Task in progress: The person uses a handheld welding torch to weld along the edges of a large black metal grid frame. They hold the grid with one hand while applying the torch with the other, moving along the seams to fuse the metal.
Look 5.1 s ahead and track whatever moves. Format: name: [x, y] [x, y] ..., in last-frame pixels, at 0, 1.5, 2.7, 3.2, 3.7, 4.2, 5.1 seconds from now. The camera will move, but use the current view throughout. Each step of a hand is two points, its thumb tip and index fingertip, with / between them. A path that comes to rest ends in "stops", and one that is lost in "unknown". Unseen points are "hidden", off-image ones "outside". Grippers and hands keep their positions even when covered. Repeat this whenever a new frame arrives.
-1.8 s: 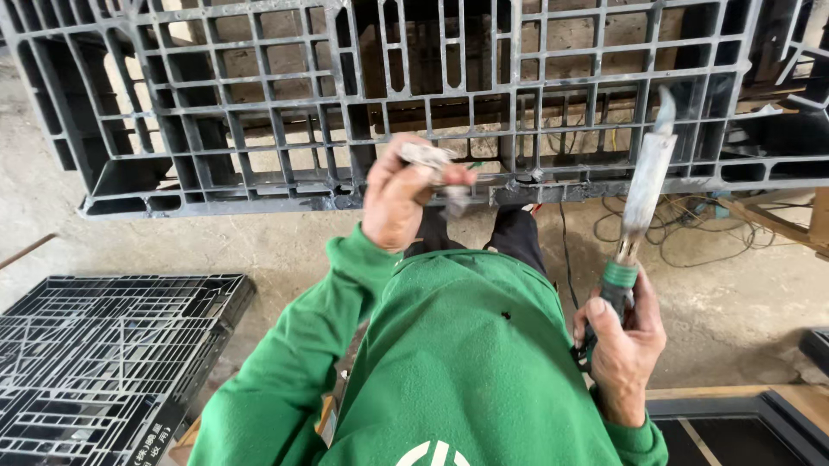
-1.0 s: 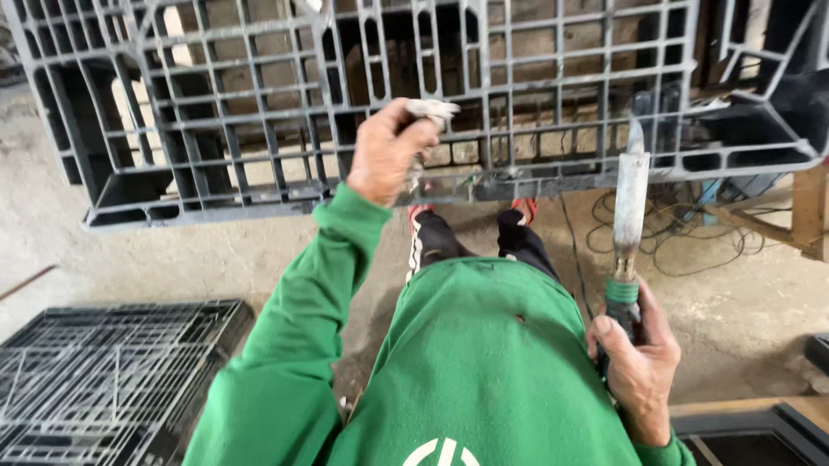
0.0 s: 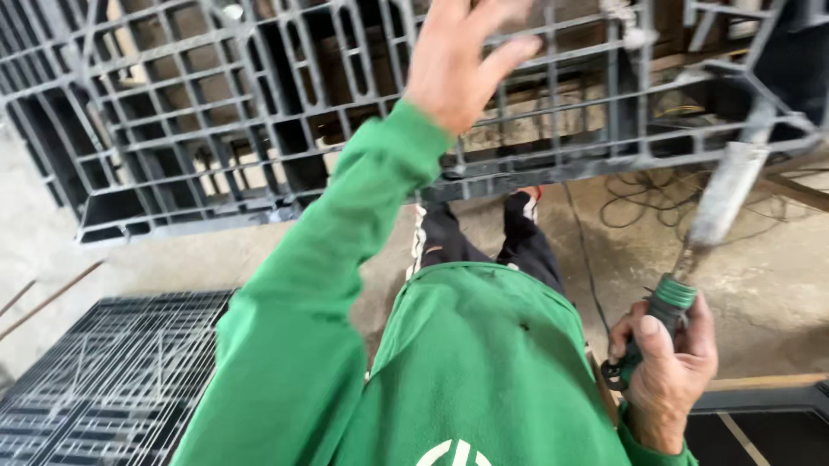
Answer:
green-handled soldering iron: [693, 252] [536, 260] [545, 258] [544, 251] [535, 251] [531, 255] [526, 257]
left hand: [530, 50]/[516, 16] [439, 201]/[428, 178] [446, 211]/[438, 189] [451, 215]/[443, 196] [443, 212]/[436, 190] [440, 209]/[433, 188] [436, 211]/[431, 189]
right hand: [644, 315]/[661, 293] [572, 317]/[565, 302] [585, 326]/[579, 266] [595, 307]/[571, 251] [578, 308]/[558, 250] [571, 315]/[556, 254] [564, 317]/[547, 253]

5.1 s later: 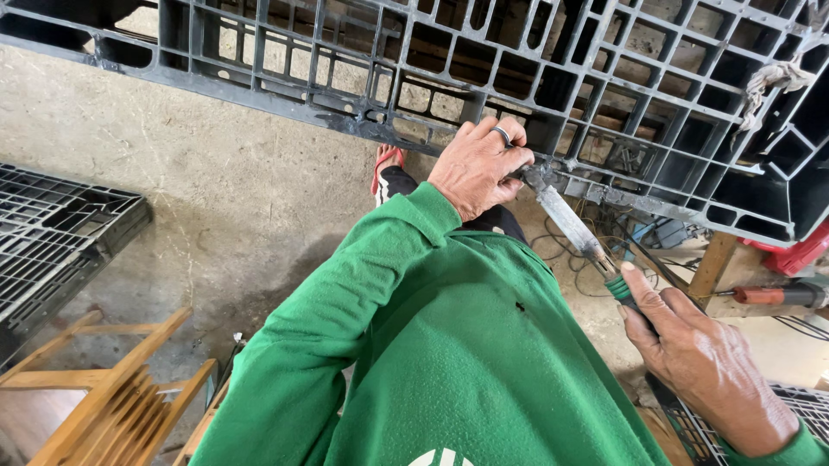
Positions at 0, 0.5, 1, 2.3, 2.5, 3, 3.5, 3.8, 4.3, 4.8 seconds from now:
green-handled soldering iron: [600, 258] [605, 264] [594, 264] [607, 246] [607, 247] [610, 242] [620, 231] [601, 236] [592, 243] [619, 214]
small black plastic strip: [518, 172] [517, 172] [513, 173] [513, 163] [513, 163] [512, 165] [515, 161] [507, 160] [502, 159] [508, 149]
left hand: [515, 184]/[526, 161] [518, 187]/[528, 163] [514, 187]/[524, 163] [510, 176]/[515, 154] [509, 177]/[514, 155] [511, 177]/[517, 156] [515, 179]/[523, 152] [509, 173]/[518, 149] [500, 170]/[510, 149] [513, 165]/[519, 137]
right hand: [620, 320]/[628, 261] [631, 322]/[635, 272] [617, 325]/[625, 279] [635, 310]/[638, 246] [630, 309]/[634, 242] [636, 301]/[637, 240] [650, 290]/[646, 229] [630, 293]/[630, 243] [619, 303]/[626, 256] [657, 267]/[654, 218]

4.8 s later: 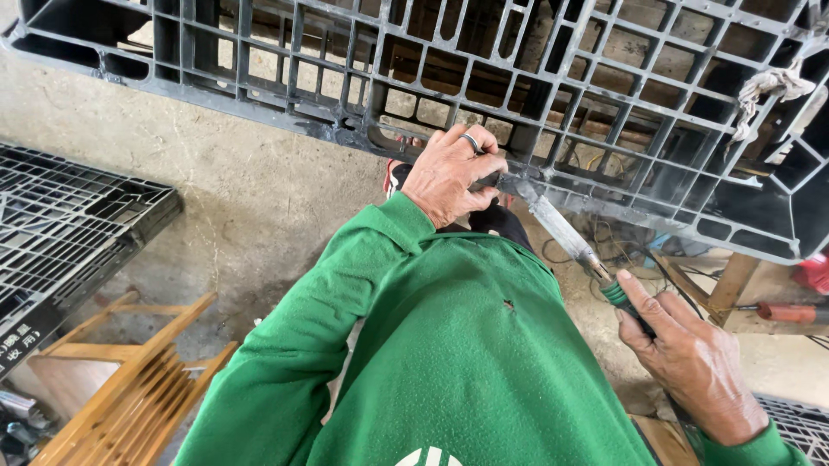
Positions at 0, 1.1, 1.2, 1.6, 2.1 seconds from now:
green-handled soldering iron: [591, 260] [628, 233] [628, 231] [632, 232] [596, 273]
left hand: [491, 197]/[499, 171] [497, 190]/[503, 173] [496, 190]/[500, 174] [499, 194]/[503, 175] [504, 184]/[502, 179]
right hand: [621, 319]/[623, 270] [667, 282]/[650, 224] [669, 281]/[652, 226] [696, 284]/[660, 250] [627, 329]/[631, 279]

